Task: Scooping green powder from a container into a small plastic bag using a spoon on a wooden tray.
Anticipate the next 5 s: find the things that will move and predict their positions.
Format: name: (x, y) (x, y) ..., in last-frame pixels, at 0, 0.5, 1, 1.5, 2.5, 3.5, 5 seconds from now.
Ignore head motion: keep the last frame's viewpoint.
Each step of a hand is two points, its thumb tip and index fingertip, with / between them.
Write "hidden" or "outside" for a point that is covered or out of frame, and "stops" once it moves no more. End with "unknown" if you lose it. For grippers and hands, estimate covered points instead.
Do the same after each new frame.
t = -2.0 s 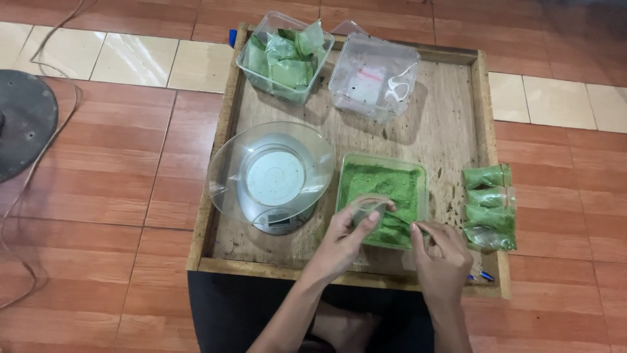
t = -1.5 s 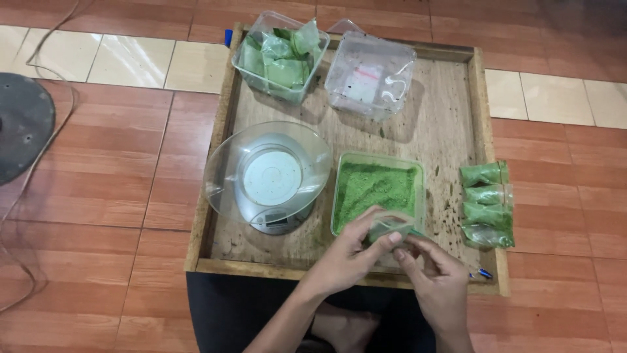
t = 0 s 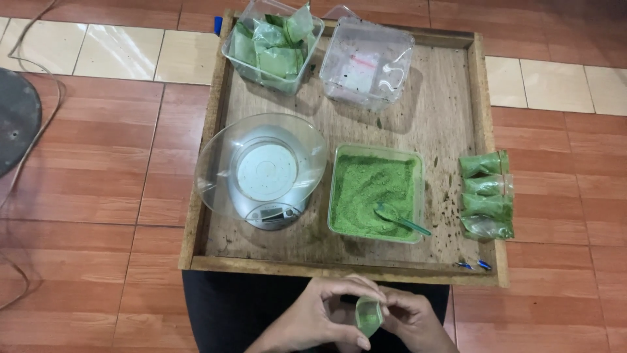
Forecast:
green plastic spoon: (401, 220) (399, 219) (394, 213) (395, 216) (431, 206) (395, 213) (393, 209)
small open clear plastic bag: (367, 316) (341, 276) (338, 263) (340, 253) (372, 210) (350, 191) (355, 196)
left hand: (366, 349)/(383, 304) (353, 307)/(350, 257) (350, 291)/(342, 244) (353, 278)/(346, 233) (382, 220)/(380, 185) (359, 199)/(361, 176) (369, 213)/(363, 179)
right hand: (378, 319)/(373, 311) (422, 235)/(433, 218) (405, 223)/(406, 213) (414, 221)/(413, 215) (469, 217)/(467, 207) (403, 222)/(403, 215) (409, 221)/(411, 207)

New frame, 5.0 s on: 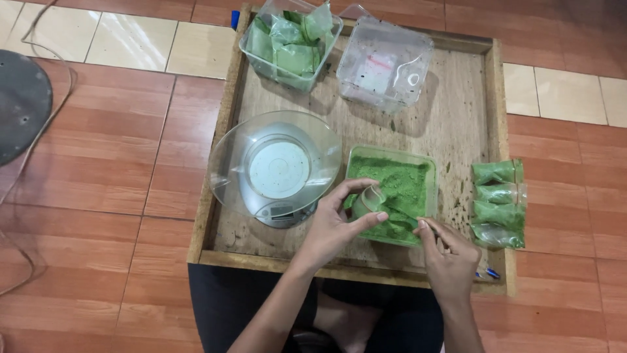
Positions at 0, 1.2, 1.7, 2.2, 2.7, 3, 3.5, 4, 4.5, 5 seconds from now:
green plastic spoon: (409, 218) (451, 215) (410, 221) (406, 217) (411, 217) (414, 216) (419, 210) (429, 211) (415, 216) (427, 215)
small open clear plastic bag: (368, 202) (384, 210) (383, 212) (360, 191) (363, 195) (364, 197) (366, 196) (365, 198) (367, 200) (375, 206)
left hand: (383, 220)/(377, 185) (395, 223)/(393, 188) (398, 225)/(396, 192) (379, 211)/(371, 175) (381, 212)/(373, 175) (382, 215)/(375, 179) (384, 213)/(376, 176) (385, 215)/(375, 175) (387, 218)/(378, 179) (393, 222)/(386, 186)
right hand: (421, 229)/(423, 215) (487, 227)/(488, 216) (432, 241)/(434, 233) (417, 230)/(416, 220) (421, 230)/(423, 218) (425, 230)/(426, 217) (442, 223)/(442, 213) (452, 220)/(454, 211) (434, 222)/(436, 214) (451, 225)/(453, 214)

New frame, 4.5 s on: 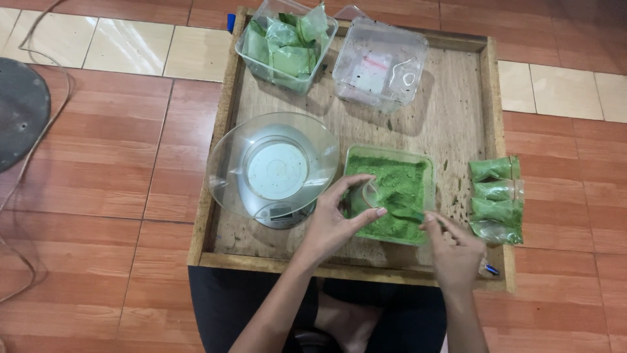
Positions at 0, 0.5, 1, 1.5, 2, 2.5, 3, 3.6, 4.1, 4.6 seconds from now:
green plastic spoon: (411, 214) (424, 212) (438, 210) (414, 219) (401, 218) (401, 220) (412, 194) (430, 196) (412, 171) (401, 215)
small open clear plastic bag: (363, 198) (371, 204) (383, 207) (383, 209) (367, 192) stops
left hand: (383, 215)/(374, 177) (389, 220)/(381, 183) (397, 225)/(393, 187) (394, 224)/(395, 189) (388, 206)/(376, 172) (388, 206)/(377, 172) (383, 201)/(373, 171) stops
right hand: (431, 219)/(432, 211) (447, 221)/(449, 211) (468, 221)/(467, 213) (429, 238)/(430, 223) (413, 234)/(412, 222) (409, 232)/(408, 220) (428, 203)/(422, 197) (448, 216)/(445, 211) (408, 168)/(409, 166) (411, 227)/(406, 215)

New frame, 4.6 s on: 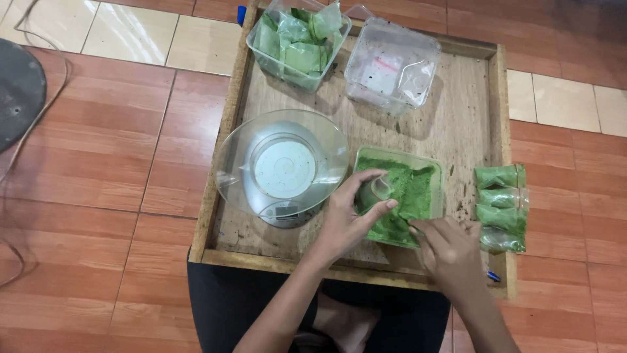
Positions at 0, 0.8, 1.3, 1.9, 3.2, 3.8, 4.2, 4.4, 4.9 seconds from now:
green plastic spoon: (407, 220) (423, 208) (434, 203) (423, 207) (425, 181) (425, 179) (437, 174) (423, 183) (408, 182)
right hand: (416, 232)/(412, 219) (425, 219)/(424, 210) (441, 215)/(438, 210) (430, 210)/(431, 214) (423, 198)/(419, 186) (422, 197)/(417, 183) (436, 189)/(433, 179) (425, 192)/(421, 184) (416, 193)/(406, 185)

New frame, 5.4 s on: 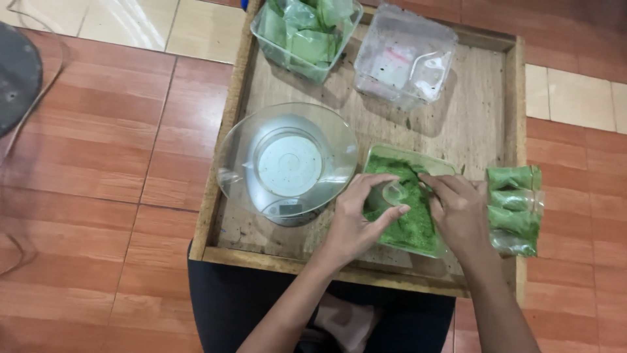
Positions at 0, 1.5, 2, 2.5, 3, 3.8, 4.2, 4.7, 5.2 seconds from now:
green plastic spoon: (420, 176) (442, 196) (416, 185) (434, 193) (401, 174) (394, 168) (397, 191) (413, 197) (386, 215)
small open clear plastic bag: (388, 195) (383, 196) (384, 195) (381, 194) (382, 193) (362, 191) (365, 192) (368, 202) (366, 205)
left hand: (407, 208)/(395, 178) (403, 209)/(393, 177) (405, 207)/(395, 179) (402, 205)/(392, 177) (402, 204)/(391, 178) (377, 196)/(372, 176) (381, 198)/(377, 173) (385, 213)/(381, 183) (382, 214)/(376, 184)
right hand: (428, 191)/(418, 182) (446, 194)/(438, 184) (426, 192)/(413, 185) (435, 195)/(428, 187) (404, 176)/(392, 168) (396, 171)/(386, 164) (402, 194)/(389, 185) (406, 196)/(395, 193) (376, 220)/(371, 224)

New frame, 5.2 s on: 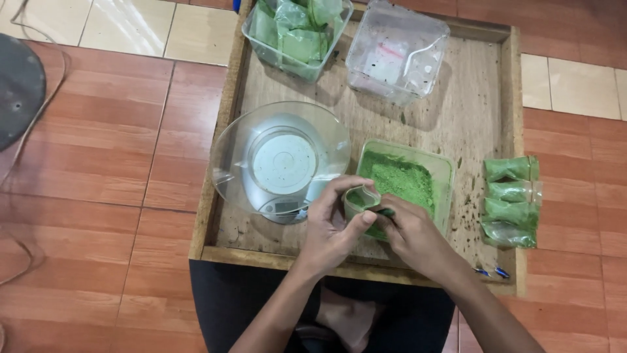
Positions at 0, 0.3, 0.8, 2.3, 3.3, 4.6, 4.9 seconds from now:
green plastic spoon: (384, 212) (396, 202) (414, 187) (387, 204) (406, 227) (421, 191) (422, 191)
right hand: (374, 217)/(369, 221) (386, 230)/(383, 229) (417, 185)/(405, 178) (378, 208)/(373, 203) (401, 233)/(393, 226) (422, 191)/(415, 187) (424, 192)/(416, 184)

